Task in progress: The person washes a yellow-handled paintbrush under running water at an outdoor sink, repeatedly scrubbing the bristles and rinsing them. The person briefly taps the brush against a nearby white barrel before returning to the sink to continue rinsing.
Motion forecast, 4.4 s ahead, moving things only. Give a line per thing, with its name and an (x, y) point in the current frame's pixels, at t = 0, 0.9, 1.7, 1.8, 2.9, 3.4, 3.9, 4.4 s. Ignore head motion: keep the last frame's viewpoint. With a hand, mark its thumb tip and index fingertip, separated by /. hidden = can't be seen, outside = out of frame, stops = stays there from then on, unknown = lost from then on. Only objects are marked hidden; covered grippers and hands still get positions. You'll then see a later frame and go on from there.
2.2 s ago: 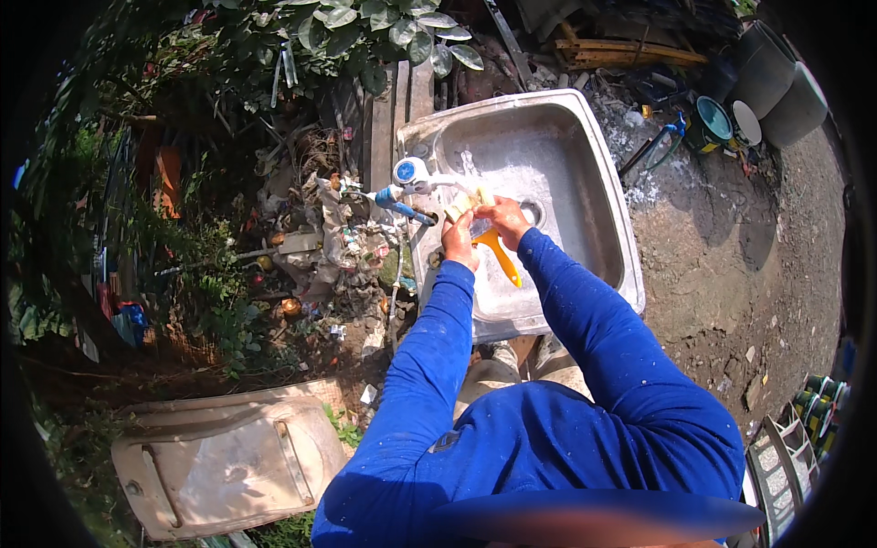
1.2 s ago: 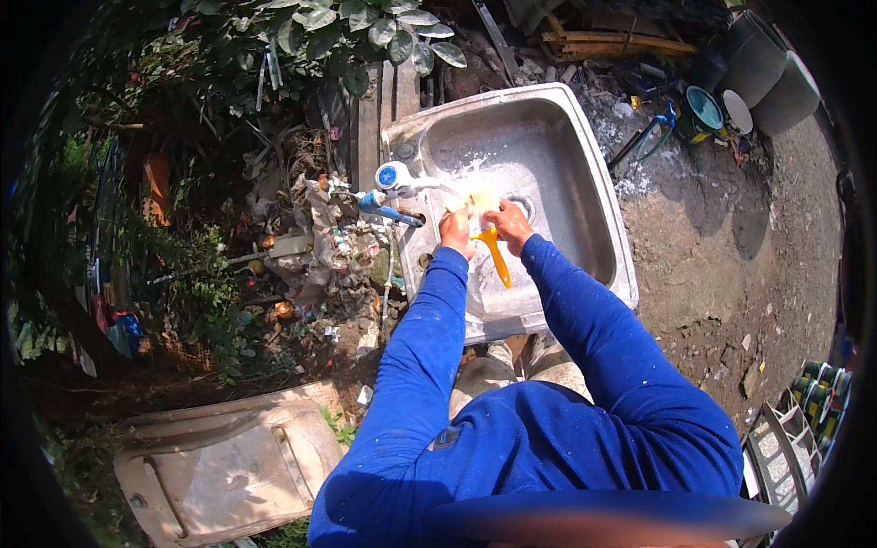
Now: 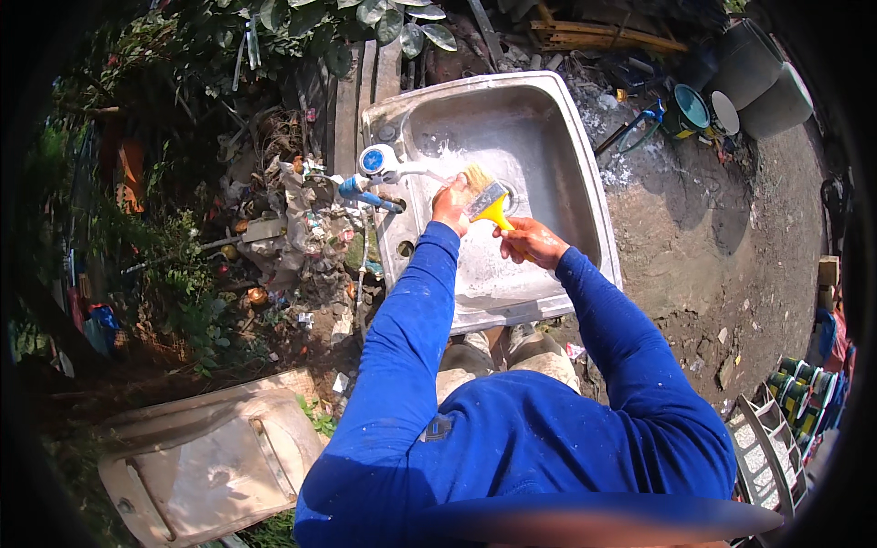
yellow-handled paintbrush: (489, 205) (571, 87) (561, 201) (556, 199) (550, 250) (540, 225) (524, 137) (492, 170)
left hand: (461, 179)/(468, 174) (453, 233)/(456, 230) (442, 245)/(442, 237) (438, 255)/(439, 248) (442, 260)/(443, 254) (441, 266)/(439, 260) stops
right hand: (505, 233)/(500, 235) (584, 137)/(590, 140) (572, 228)/(574, 230) (568, 233)/(568, 238) (566, 259)/(563, 253) (563, 215)/(557, 217) (547, 151)/(543, 143) (517, 190)/(509, 176)

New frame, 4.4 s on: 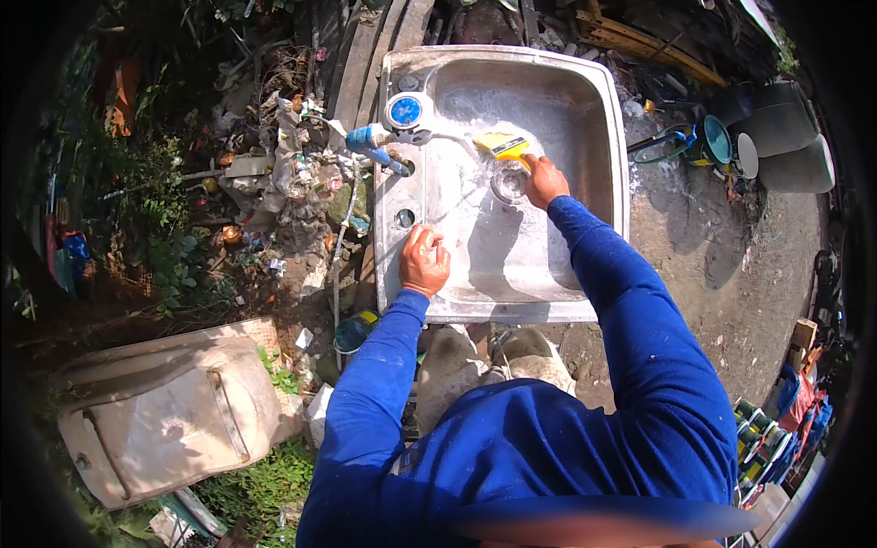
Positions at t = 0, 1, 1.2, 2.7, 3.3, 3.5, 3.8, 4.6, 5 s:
yellow-handled paintbrush: (513, 149) (528, 157) (527, 159) (507, 157) (515, 145) (488, 162) (464, 173) (479, 166) (471, 173)
left hand: (440, 249)/(439, 241) (439, 248)/(439, 240) (437, 248)/(437, 241) (430, 247)/(431, 242) (433, 248)/(433, 244) (432, 247)/(432, 243) (433, 244)/(433, 240) (481, 134)/(476, 128) (462, 130)/(467, 135)
right hand: (535, 177)/(529, 159) (546, 187)/(538, 179) (542, 190)/(536, 182) (533, 179)/(529, 168) (525, 174)/(525, 163) (508, 183)/(505, 173) (476, 201)/(475, 191) (504, 195)/(498, 179) (510, 214)/(502, 194)

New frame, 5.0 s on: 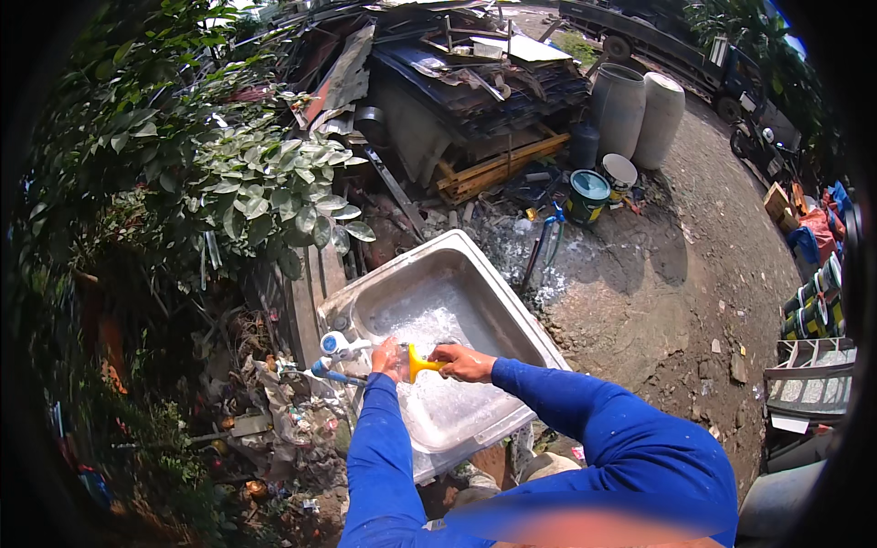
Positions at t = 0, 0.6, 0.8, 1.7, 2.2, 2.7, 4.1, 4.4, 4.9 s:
yellow-handled paintbrush: (411, 363) (414, 364) (418, 364) (400, 362) (403, 362) (422, 394) (432, 374) (429, 373) (410, 378)
left hand: (395, 337)/(400, 339) (392, 358)/(399, 346) (398, 359)/(402, 342) (383, 344)/(398, 337) (382, 348)/(397, 341) (388, 361)/(402, 351) (408, 359)/(412, 354) (401, 358)/(406, 352) (399, 370)/(394, 362)
right hand: (443, 373)/(432, 364) (441, 382)/(433, 374) (451, 379)/(440, 372) (392, 353)/(394, 345) (393, 355)/(393, 356) (393, 357)/(404, 349) (434, 348)/(434, 346) (430, 362)/(429, 356) (413, 361)/(412, 352)

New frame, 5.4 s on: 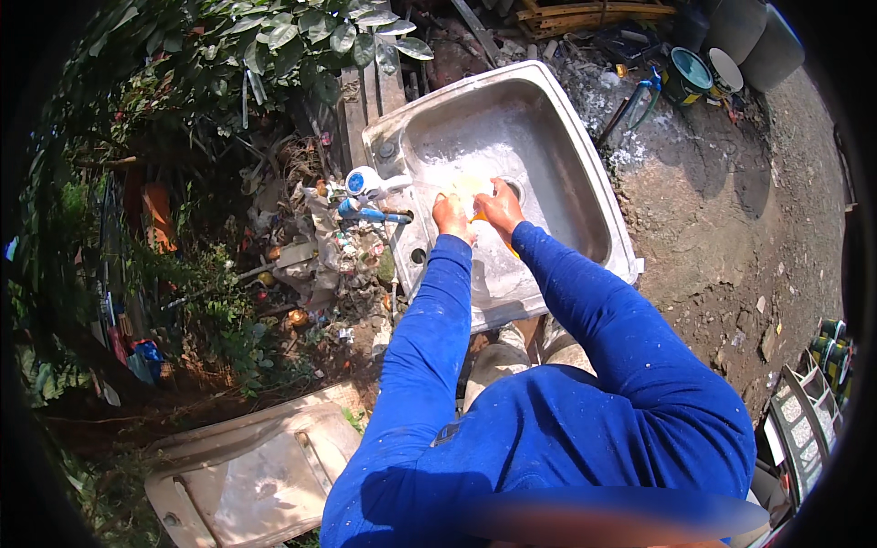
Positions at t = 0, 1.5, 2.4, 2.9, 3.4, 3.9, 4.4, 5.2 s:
yellow-handled paintbrush: (477, 214) (458, 212) (470, 197) (453, 211) (470, 213) (473, 204) (452, 203) (459, 200)
left hand: (459, 190)/(457, 180) (447, 206)/(446, 200) (422, 178)/(452, 164) (425, 199)/(440, 188) (460, 201)/(457, 189) (467, 193)/(458, 183) (450, 199)/(441, 189) (456, 192)/(450, 184)
right hand: (480, 197)/(488, 182) (461, 201)/(463, 188) (466, 201)/(485, 169) (454, 202)/(467, 182) (474, 194)/(476, 187) (474, 189)/(475, 183) (456, 196)/(453, 188) (458, 186)/(459, 178)

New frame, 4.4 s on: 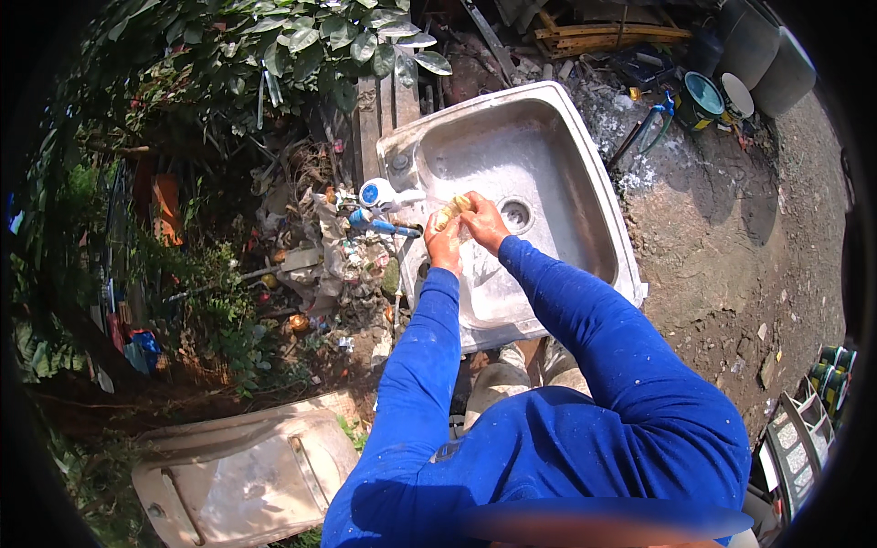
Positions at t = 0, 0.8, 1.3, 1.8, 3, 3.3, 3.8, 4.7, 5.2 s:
yellow-handled paintbrush: (459, 222) (466, 219) (485, 224) (463, 225) (477, 228) (461, 228) (474, 233) (464, 235) (460, 239)
left hand: (457, 218)/(449, 207) (463, 211)/(458, 202) (469, 209)/(467, 195) (450, 217)/(446, 203) (452, 206)/(464, 201) (446, 213)/(463, 207) (443, 189)/(470, 187) (456, 227)/(466, 226) (453, 237)/(447, 229)
right hand: (463, 215)/(461, 206) (466, 205)/(467, 197) (489, 204)/(485, 193) (455, 222)/(467, 191) (481, 216)/(489, 195) (454, 220)/(466, 198) (459, 205)/(458, 191) (458, 222)/(451, 202) (451, 206)/(448, 202)

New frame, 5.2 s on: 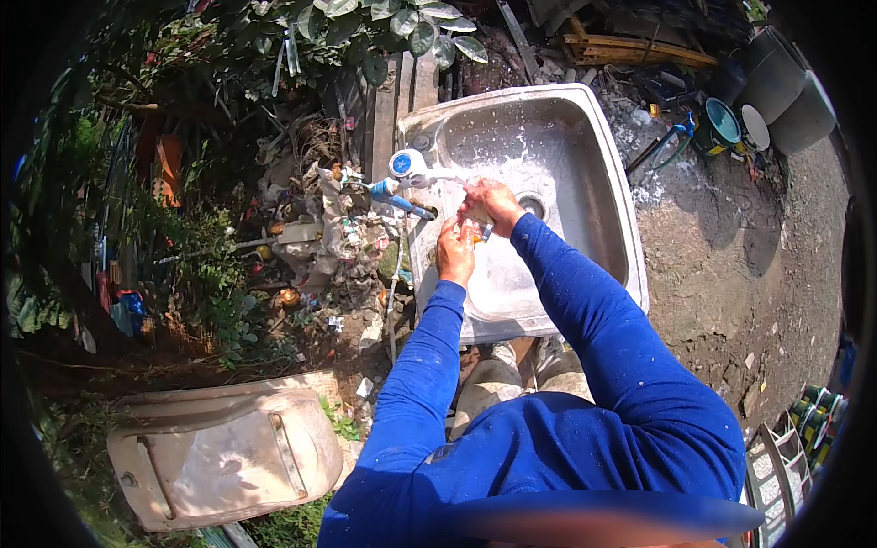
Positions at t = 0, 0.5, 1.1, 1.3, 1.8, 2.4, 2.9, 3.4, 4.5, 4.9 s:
yellow-handled paintbrush: (476, 227) (466, 219) (478, 228) (480, 228) (477, 225) (487, 223) (491, 225) (480, 227) (499, 221) (490, 220)
left hand: (468, 225)/(462, 217) (470, 228)/(450, 213) (475, 236)/(460, 212) (475, 237)/(461, 213) (480, 232)/(460, 219) (473, 207)/(476, 201) (478, 203)/(480, 194) (471, 209)/(469, 200) (485, 205)/(480, 194) (475, 198)/(482, 185)
right hand: (471, 193)/(468, 189) (476, 203)/(492, 184) (473, 189)/(481, 191) (487, 181)/(487, 192) (507, 200)/(499, 202) (490, 202)/(488, 203) (492, 202)/(496, 198) (479, 205)/(489, 196) (502, 236)/(502, 235) (500, 232)/(498, 236)

